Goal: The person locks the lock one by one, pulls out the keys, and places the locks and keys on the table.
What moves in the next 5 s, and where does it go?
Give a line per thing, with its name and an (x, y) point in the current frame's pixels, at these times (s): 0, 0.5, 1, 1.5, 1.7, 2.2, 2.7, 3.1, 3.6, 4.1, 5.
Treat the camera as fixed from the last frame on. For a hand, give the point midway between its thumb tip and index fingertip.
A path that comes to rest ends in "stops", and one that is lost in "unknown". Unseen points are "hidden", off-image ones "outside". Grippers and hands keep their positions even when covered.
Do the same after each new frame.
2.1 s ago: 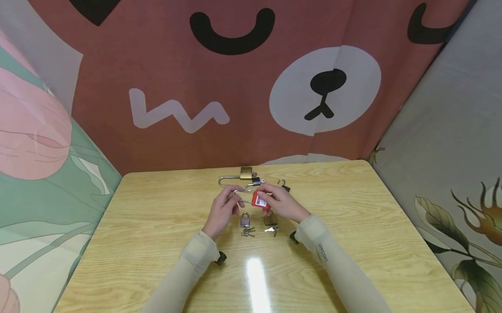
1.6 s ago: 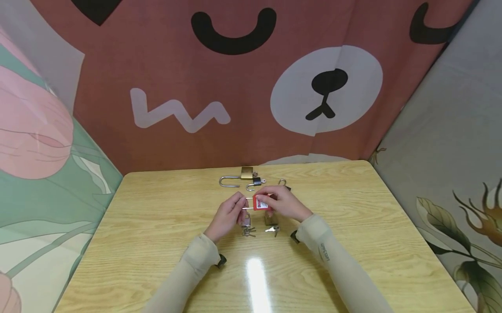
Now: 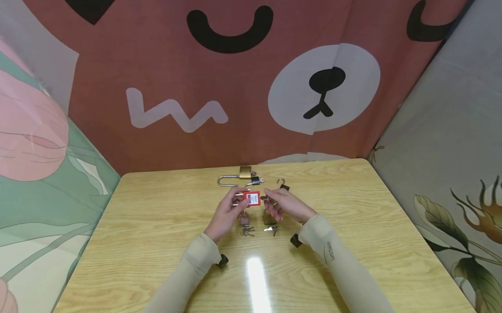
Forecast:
red padlock: (252, 199) (251, 199) (250, 200) (252, 200) (252, 200) (252, 202) (236, 198) (238, 199) (243, 199) (246, 200) (272, 210)
silver keys for the red padlock: (264, 199) (262, 198) (261, 199) (264, 200) (264, 200) (264, 201) (280, 192) (294, 208) (298, 222) (300, 226) (300, 226)
left hand: (251, 196) (250, 197) (249, 198) (251, 197) (251, 197) (251, 198) (236, 194) (237, 195) (242, 196) (245, 196) (266, 204)
right hand: (266, 200) (263, 200) (262, 202) (265, 201) (265, 201) (266, 202) (286, 193) (297, 208) (302, 220) (300, 213) (269, 212)

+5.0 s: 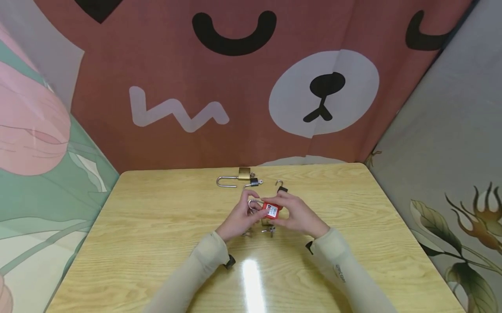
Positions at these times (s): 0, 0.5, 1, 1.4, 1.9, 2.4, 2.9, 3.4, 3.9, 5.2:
red padlock: (271, 210) (286, 203) (292, 209) (292, 211) stops
black padlock: (282, 190) (282, 190) (282, 190) (282, 190) (282, 190) (282, 190) (282, 190) (282, 190) (281, 188) (262, 197)
small silver key on a ring: (278, 197) (278, 197) (278, 197) (278, 197) (278, 197) (278, 197) (278, 197) (278, 197) (278, 197) (263, 209)
left hand: (265, 205) (282, 209) (293, 217) (293, 223) (293, 224) (289, 223) (273, 225) (273, 227) (271, 227) (256, 192)
right hand: (267, 212) (284, 206) (292, 214) (294, 217) (293, 218) (295, 213) (293, 211) (288, 197) (283, 191) (263, 200)

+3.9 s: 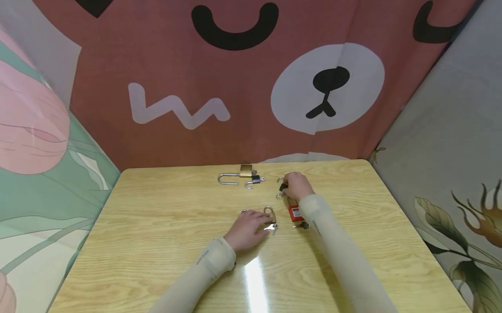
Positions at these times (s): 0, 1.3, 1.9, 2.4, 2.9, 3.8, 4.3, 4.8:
black padlock: (283, 187) (264, 196) (258, 199) (259, 196) (260, 194) (260, 197) (260, 200) (256, 198)
small silver key on a ring: (280, 195) (265, 207) (259, 209) hidden hidden (270, 195) stops
left hand: (274, 225) (258, 190) (257, 192) (253, 189) (253, 194) (251, 201) stops
right hand: (285, 189) (265, 198) (258, 199) (258, 197) (262, 193) (260, 197) (259, 200) (255, 199)

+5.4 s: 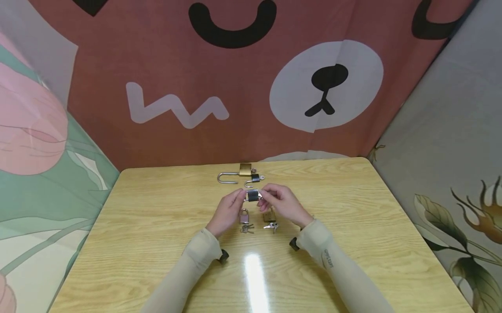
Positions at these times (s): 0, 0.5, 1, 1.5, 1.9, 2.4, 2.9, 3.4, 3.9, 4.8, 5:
black padlock: (253, 196) (240, 194) (219, 190) (217, 193) (216, 195) (221, 200) (222, 199) (221, 201) (221, 209) (218, 217) (217, 218)
small silver key on a ring: (261, 195) (264, 192) (246, 203) (222, 225) (218, 228) stops
left hand: (246, 199) (234, 197) (213, 195) (210, 197) (209, 199) (213, 202) (220, 203) (218, 199) (219, 207) (219, 217) (219, 219)
right hand: (260, 196) (266, 195) (250, 203) (224, 227) (222, 218) (219, 196) (221, 194) (221, 196) (222, 207) (221, 216) (220, 216)

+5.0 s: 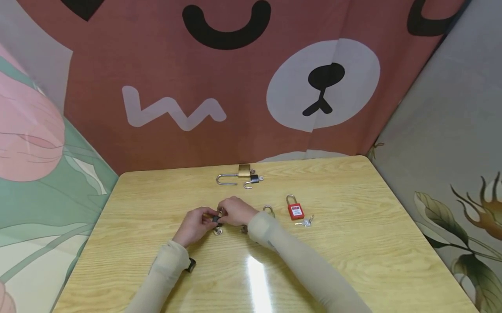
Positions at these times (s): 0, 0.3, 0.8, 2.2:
right hand: (220, 218) (219, 217) (221, 216) (256, 180)

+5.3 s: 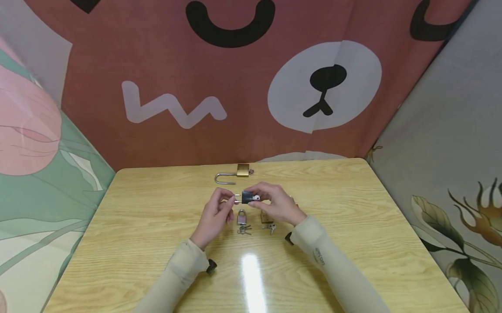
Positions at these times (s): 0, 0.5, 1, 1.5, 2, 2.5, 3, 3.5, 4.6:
left hand: (236, 198) (239, 201) (240, 202) (245, 203) (239, 202) (237, 205) (243, 209) (241, 209) (243, 202)

